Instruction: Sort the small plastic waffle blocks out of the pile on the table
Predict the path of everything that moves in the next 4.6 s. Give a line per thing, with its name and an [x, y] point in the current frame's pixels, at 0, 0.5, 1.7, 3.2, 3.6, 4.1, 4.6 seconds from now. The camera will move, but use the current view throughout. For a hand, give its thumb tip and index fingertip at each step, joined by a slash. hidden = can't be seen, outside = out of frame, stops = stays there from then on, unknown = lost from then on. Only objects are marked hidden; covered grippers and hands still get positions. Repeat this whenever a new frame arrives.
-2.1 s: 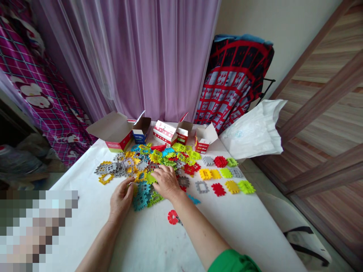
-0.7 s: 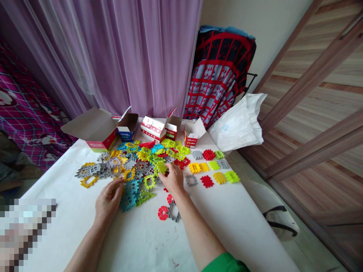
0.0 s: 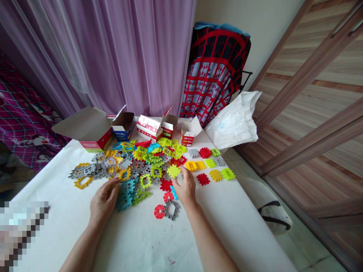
lime green gear-shaped waffle block: [174, 172] [208, 163] stops
right hand: [176, 177]/[178, 167] [207, 169]/[213, 163] [212, 165]/[215, 159] [187, 183]/[181, 182] stops

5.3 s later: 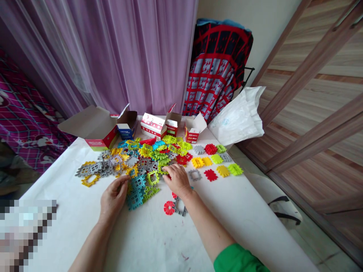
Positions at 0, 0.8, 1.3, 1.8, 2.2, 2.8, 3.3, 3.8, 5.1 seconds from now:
lime green square frame block: [163, 168] [180, 174] [181, 175] [182, 175] [182, 175] [181, 174] [180, 173] [196, 163] hidden
right hand: [164, 175]/[161, 171] [186, 172]/[184, 170] [180, 180]/[184, 173] [183, 181]/[186, 169] [183, 181]/[186, 169] [184, 180]/[187, 165] [183, 181]/[186, 166] [197, 171]/[201, 162] [219, 162]/[221, 159]

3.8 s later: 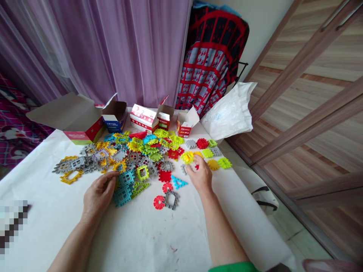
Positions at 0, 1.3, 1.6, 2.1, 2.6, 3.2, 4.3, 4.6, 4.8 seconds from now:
lime green square frame block: [188, 158] hidden hidden hidden [224, 163] stops
right hand: [188, 166]/[193, 157] [209, 157]/[211, 154] [209, 156]/[211, 153] [211, 155]/[212, 152] [223, 145]/[220, 143] [188, 173]/[185, 173] [186, 176]/[181, 176] stops

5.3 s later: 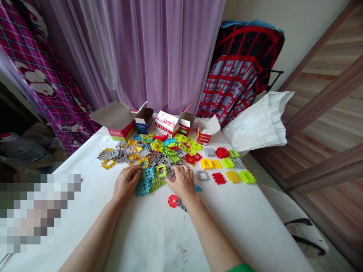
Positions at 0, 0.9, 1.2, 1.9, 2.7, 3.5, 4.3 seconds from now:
grey square frame block: [171, 175] [196, 172] [197, 174] [194, 175] [184, 167] [187, 169] [222, 163]
right hand: [168, 178]/[170, 170] [195, 178]/[198, 166] [196, 180]/[199, 166] [198, 179]/[188, 169] [183, 173]/[181, 162] [185, 174]/[189, 165] [218, 168]/[227, 157]

